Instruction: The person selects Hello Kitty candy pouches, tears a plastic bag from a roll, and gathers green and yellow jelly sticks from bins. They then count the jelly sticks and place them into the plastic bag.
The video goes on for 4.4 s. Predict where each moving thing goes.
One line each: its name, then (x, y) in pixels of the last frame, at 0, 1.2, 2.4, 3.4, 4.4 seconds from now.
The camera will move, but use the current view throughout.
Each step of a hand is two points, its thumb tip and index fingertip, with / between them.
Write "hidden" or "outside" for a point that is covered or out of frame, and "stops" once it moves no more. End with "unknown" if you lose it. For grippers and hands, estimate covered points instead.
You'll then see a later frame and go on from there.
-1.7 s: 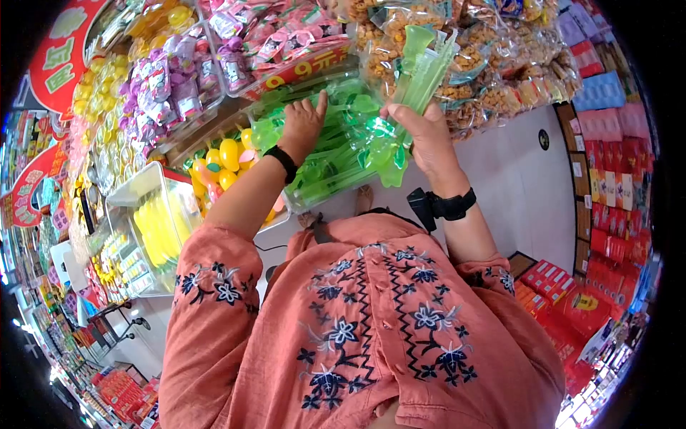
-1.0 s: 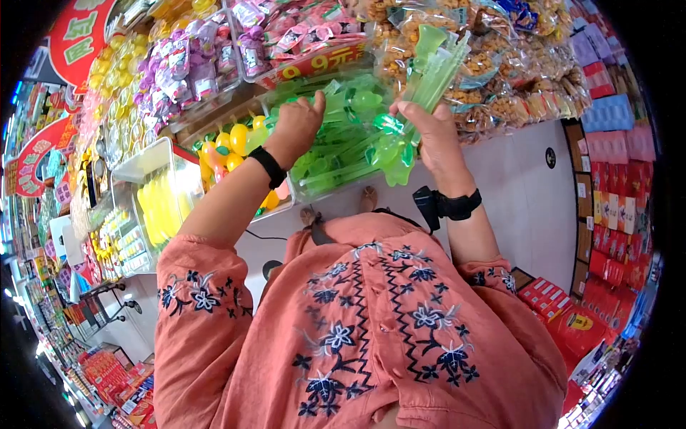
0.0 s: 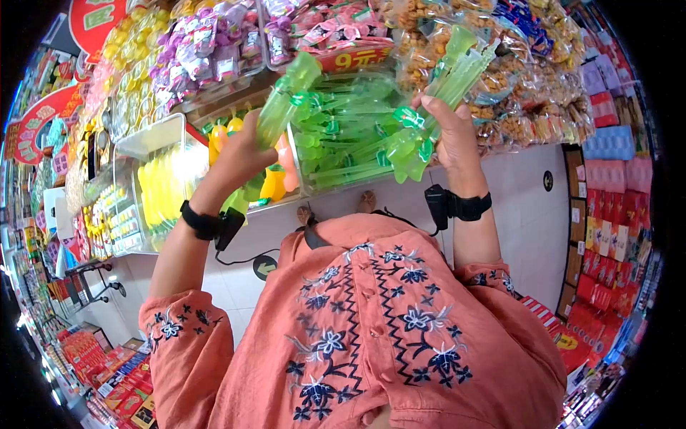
bunch of green jelly sticks: (437, 104) (136, 174) (169, 182) stops
bunch of green jelly sticks: (269, 127) (155, 197) hidden hidden hidden
left hand: (271, 150)/(263, 112) (149, 189)/(152, 181) (225, 172)/(223, 154) (360, 86)/(358, 63) (364, 77)/(369, 68)
right hand: (428, 98)/(426, 91) (122, 181)/(125, 162) (365, 83)/(363, 75) (375, 146)/(378, 133) (373, 189)/(362, 173)

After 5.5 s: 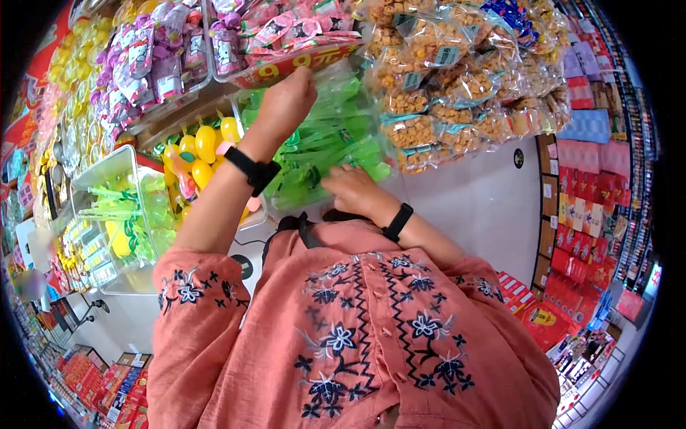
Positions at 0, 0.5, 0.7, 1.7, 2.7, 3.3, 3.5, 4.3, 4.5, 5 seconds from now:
crumpled clear plastic bag: (330, 82) (281, 113) (268, 125) (157, 184) hidden hidden hidden hidden hidden hidden
left hand: (310, 86)/(305, 81) (261, 130)/(274, 121) (251, 144)/(262, 129) (151, 197)/(162, 182) (200, 188)/(185, 157) (305, 113)/(301, 81) (308, 108)/(301, 79) (302, 128)/(299, 88) (303, 134)/(301, 91) (302, 133)/(303, 93)
right hand: (339, 198)/(331, 189) (322, 127)/(301, 123) (308, 125)/(284, 124) (241, 163)/(234, 163) (292, 169)/(294, 166) (345, 173)/(343, 168) (350, 176)/(346, 171) (358, 178)/(354, 173) stops

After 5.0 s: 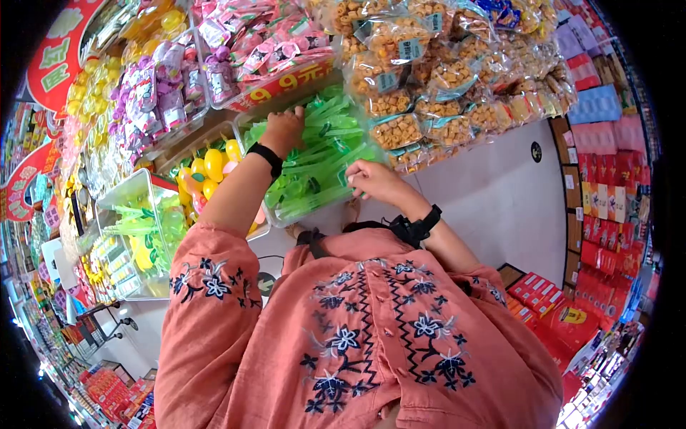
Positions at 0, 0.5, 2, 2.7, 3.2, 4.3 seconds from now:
bunch of green jelly sticks: (303, 120) (301, 120) (211, 146) (114, 227) (140, 233) (140, 233)
left hand: (300, 148)/(296, 111) (294, 146)/(292, 116) (213, 181)/(188, 133) (112, 255)/(100, 225) (122, 229)/(108, 201) (316, 191)/(306, 140)
right hand: (351, 179)/(348, 176) (345, 176)/(343, 174) (317, 165)/(316, 162) (289, 159)/(292, 158) (313, 160)/(312, 144) (340, 171)/(337, 163)

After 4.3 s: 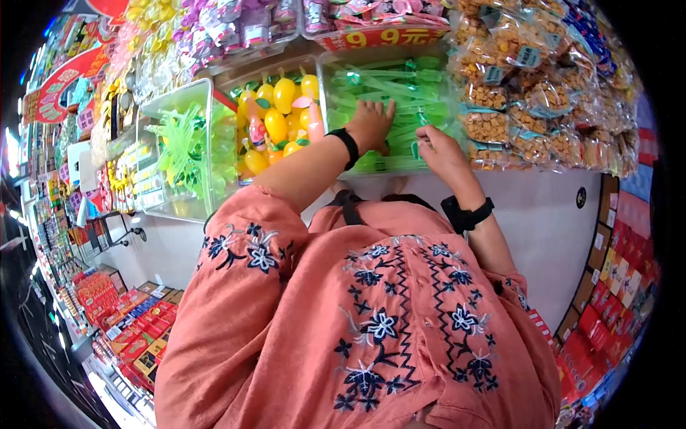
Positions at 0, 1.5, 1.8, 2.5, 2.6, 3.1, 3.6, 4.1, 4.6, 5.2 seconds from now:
bunch of green jelly sticks: (388, 118) (404, 107) (402, 98) (135, 105) (133, 115) (187, 148) stops
left hand: (384, 154)/(390, 99) (388, 134)/(388, 103) (375, 124)/(372, 96) (143, 144)/(108, 125) (139, 153)/(109, 138) (169, 158)/(146, 144) (355, 169)/(342, 130) (393, 168)/(394, 132) (393, 168)/(384, 146) (393, 167)/(381, 144)
right hand: (421, 143)/(419, 133) (425, 142)/(426, 134) (423, 143)/(424, 136) (389, 139)/(390, 132) (383, 139)/(384, 131) (384, 135)/(385, 127) (427, 130)/(422, 122) (429, 147)/(427, 139) (435, 151)/(433, 145) (437, 153)/(431, 146)

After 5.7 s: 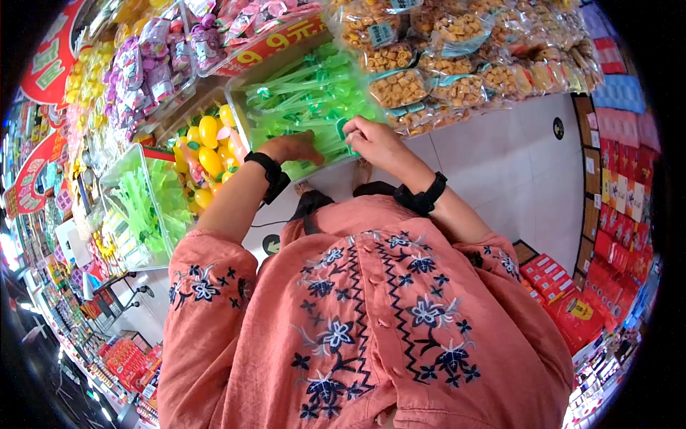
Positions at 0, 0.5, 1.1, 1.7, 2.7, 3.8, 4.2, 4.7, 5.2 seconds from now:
bunch of green jelly sticks: (309, 150) (305, 146) (307, 142) (266, 146) (100, 231) (137, 207) stops
bunch of green jelly sticks: hidden hidden hidden hidden hidden (308, 118) (308, 118) (306, 123) (313, 132)
left hand: (321, 164)/(308, 142) (320, 166)/(309, 141) (315, 168)/(307, 137) (259, 170)/(252, 148) (110, 257)/(102, 244) (278, 160)/(257, 119) (314, 141)/(301, 95) (312, 146)/(297, 104) (319, 156)/(302, 109)
right hand: (352, 135)/(347, 130) (349, 138)/(344, 134) (355, 140)/(349, 136) (353, 142)/(347, 138) (294, 142)/(291, 141) (329, 148)/(332, 148) (340, 170)/(348, 156) (350, 168)/(351, 150) (349, 170)/(351, 152)

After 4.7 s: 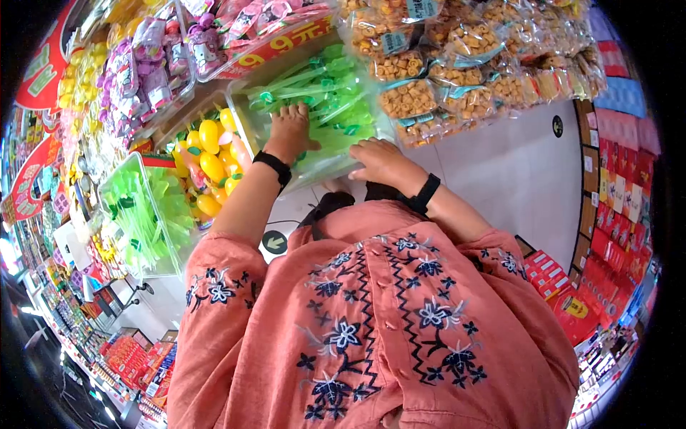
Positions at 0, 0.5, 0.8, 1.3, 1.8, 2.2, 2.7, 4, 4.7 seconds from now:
bunch of green jelly sticks: (309, 124) (316, 134) (316, 133) (315, 131) (302, 124) (264, 140) (128, 196) (138, 215) (138, 215)
left hand: (316, 150)/(300, 107) (323, 161)/(306, 113) (320, 155)/(307, 109) (314, 151)/(307, 125) (291, 142)/(294, 130) (252, 172)/(248, 143) (131, 225)/(115, 202) (306, 114)/(285, 76) (311, 117)/(302, 82)
right hand: (356, 176)/(356, 157) (355, 177)/(356, 158) (355, 177)/(356, 158) (354, 177)/(356, 157) (353, 176)/(356, 159) (352, 178)/(353, 155) (330, 169)/(337, 152) (338, 157)/(345, 146) (351, 151)/(356, 147)

